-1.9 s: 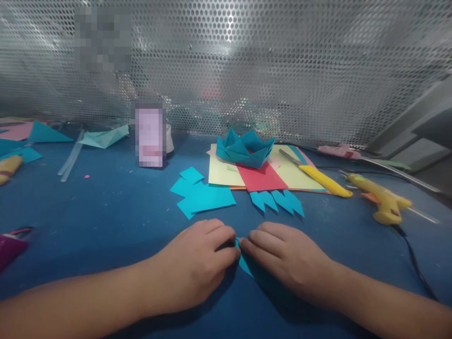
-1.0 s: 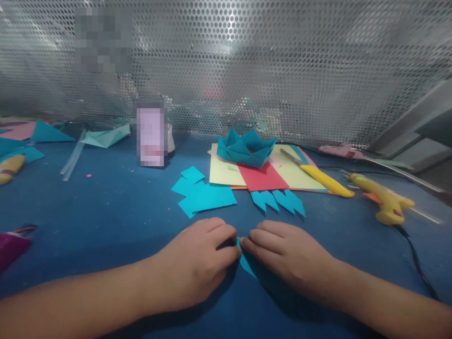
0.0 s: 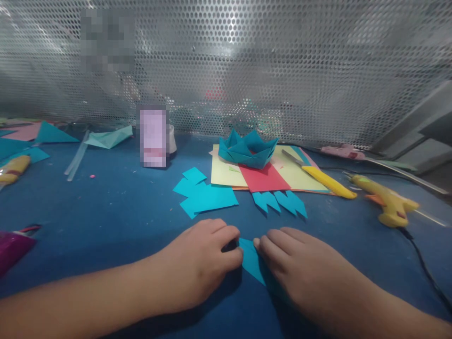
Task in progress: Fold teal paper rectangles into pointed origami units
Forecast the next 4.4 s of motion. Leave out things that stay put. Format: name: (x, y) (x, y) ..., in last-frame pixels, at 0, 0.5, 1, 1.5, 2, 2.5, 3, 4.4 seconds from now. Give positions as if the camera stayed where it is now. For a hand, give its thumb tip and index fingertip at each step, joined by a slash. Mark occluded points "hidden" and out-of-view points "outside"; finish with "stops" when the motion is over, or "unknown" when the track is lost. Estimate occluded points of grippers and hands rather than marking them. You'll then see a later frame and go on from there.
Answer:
teal paper folded into a pointed unit: (252, 262) (248, 261) (257, 263) (255, 258) (253, 234) (250, 234) (247, 231) (247, 233)
left hand: (227, 260)/(240, 260) (224, 256)/(240, 259) (229, 257)/(242, 261) (231, 256)/(241, 255) (223, 251)/(244, 257) (229, 253)/(247, 261) (245, 259)/(244, 264) (235, 268)/(244, 279)
right hand: (268, 264)/(270, 271) (264, 271)/(250, 262) (273, 262)/(281, 277) (246, 287)/(249, 251) (266, 265)/(246, 259) (263, 249)/(255, 258) (251, 245)/(253, 250) (251, 241)/(251, 244)

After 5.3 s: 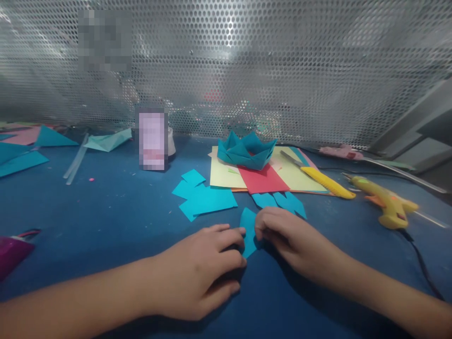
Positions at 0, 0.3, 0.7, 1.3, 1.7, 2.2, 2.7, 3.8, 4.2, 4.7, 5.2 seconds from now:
teal paper folded into a pointed unit: (249, 234) (254, 235) (246, 237) (248, 248) (249, 251) (252, 246) (251, 245) (246, 244) stops
left hand: (236, 284)/(248, 270) (244, 318)/(245, 271) (258, 329)/(256, 273) (240, 277)/(260, 274) (246, 269)/(246, 270) (248, 278)/(256, 279) (245, 271)/(249, 263) (237, 268)/(234, 260) (236, 268)/(231, 260) (236, 269)/(229, 260) (236, 271)/(230, 263)
right hand: (267, 227)/(263, 243) (276, 220)/(260, 223) (271, 217)/(259, 212) (265, 228)/(251, 213) (256, 241)/(244, 220) (253, 229)/(244, 218) (252, 223)/(244, 216) (247, 223)/(238, 225) (247, 226)/(239, 227) stops

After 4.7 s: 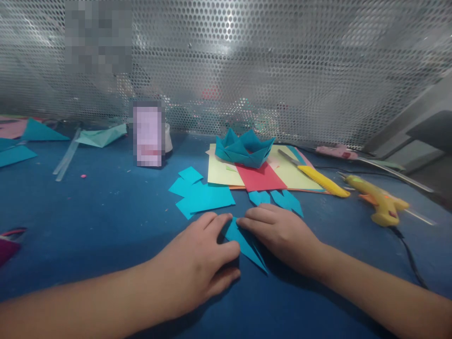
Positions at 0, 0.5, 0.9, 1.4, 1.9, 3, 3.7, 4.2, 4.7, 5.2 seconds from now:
teal paper folded into a pointed unit: (244, 244) (245, 245) (246, 244) (246, 243) (247, 243) (244, 255) (241, 252) (242, 250) (241, 253) (242, 255)
left hand: (236, 267)/(228, 258) (235, 270)/(229, 261) (235, 268)/(229, 259) (238, 271)/(232, 260) (236, 274)/(235, 259) (227, 240)/(233, 223) (225, 228)/(226, 223) (221, 221)/(225, 217) (228, 227)/(219, 230) (235, 236)/(229, 237)
right hand: (247, 225)/(238, 226) (247, 226)/(237, 225) (253, 229)/(231, 220) (263, 224)/(243, 226) (262, 225)/(249, 220) (255, 232)/(246, 239) (251, 238)/(234, 230) (253, 238)/(236, 229) (252, 240)/(236, 234) (250, 241)/(236, 235)

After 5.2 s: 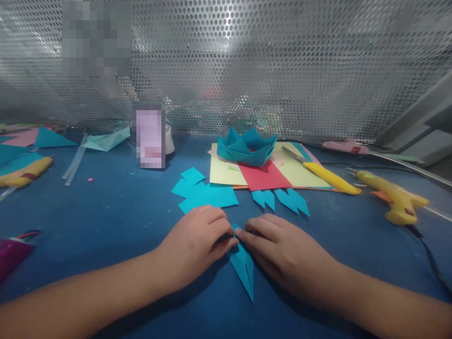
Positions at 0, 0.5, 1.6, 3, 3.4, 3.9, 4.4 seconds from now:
left hand: (235, 240)/(229, 241) (232, 244)/(236, 245) (229, 244)/(241, 246) (223, 245)/(219, 248) (228, 248)/(230, 245) (218, 245)/(228, 245) (220, 240)/(227, 245)
right hand: (249, 245)/(236, 238) (251, 241)/(236, 234) (250, 241)/(238, 240) (252, 244)/(233, 238) (253, 247)/(239, 225) (251, 280)/(228, 264) (248, 279)/(226, 265)

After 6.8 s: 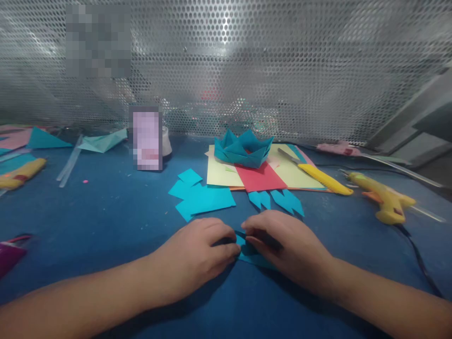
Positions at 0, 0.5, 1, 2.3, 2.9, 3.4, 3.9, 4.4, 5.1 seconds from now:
left hand: (236, 255)/(245, 254) (233, 250)/(242, 250) (233, 253)/(240, 250) (236, 252)/(239, 250) (233, 251)/(237, 251) (231, 251)/(237, 250) (231, 249)/(237, 250) (229, 250)/(239, 242) (226, 249)/(234, 243)
right hand: (253, 234)/(243, 233) (249, 235)/(246, 243) (248, 237)/(240, 237) (246, 238)/(241, 243) (250, 237)/(239, 236) (253, 237)/(250, 242) (260, 243)/(252, 248) (262, 242)/(255, 248) (265, 245)/(233, 232)

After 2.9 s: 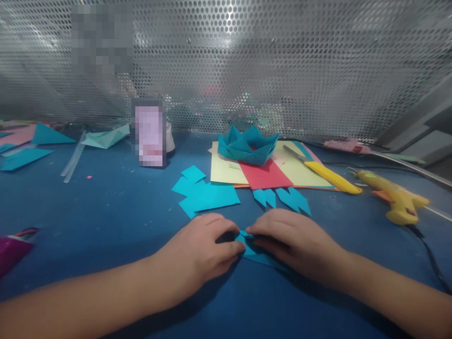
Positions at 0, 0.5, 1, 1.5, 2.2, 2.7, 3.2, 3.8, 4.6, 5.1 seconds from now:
left hand: (242, 251)/(246, 250) (240, 251)/(245, 250) (239, 249)/(245, 250) (237, 249)/(246, 242) (233, 248)/(242, 243) (237, 248)/(245, 242) (236, 248)/(241, 242) (238, 246)/(238, 241) (235, 246)/(237, 239) (234, 246)/(234, 238)
right hand: (259, 237)/(247, 235) (263, 237)/(258, 242) (270, 243)/(260, 248) (272, 241)/(264, 248) (274, 245)/(240, 231) (256, 246)/(248, 242) (265, 245)/(249, 236) (271, 247)/(252, 241) stops

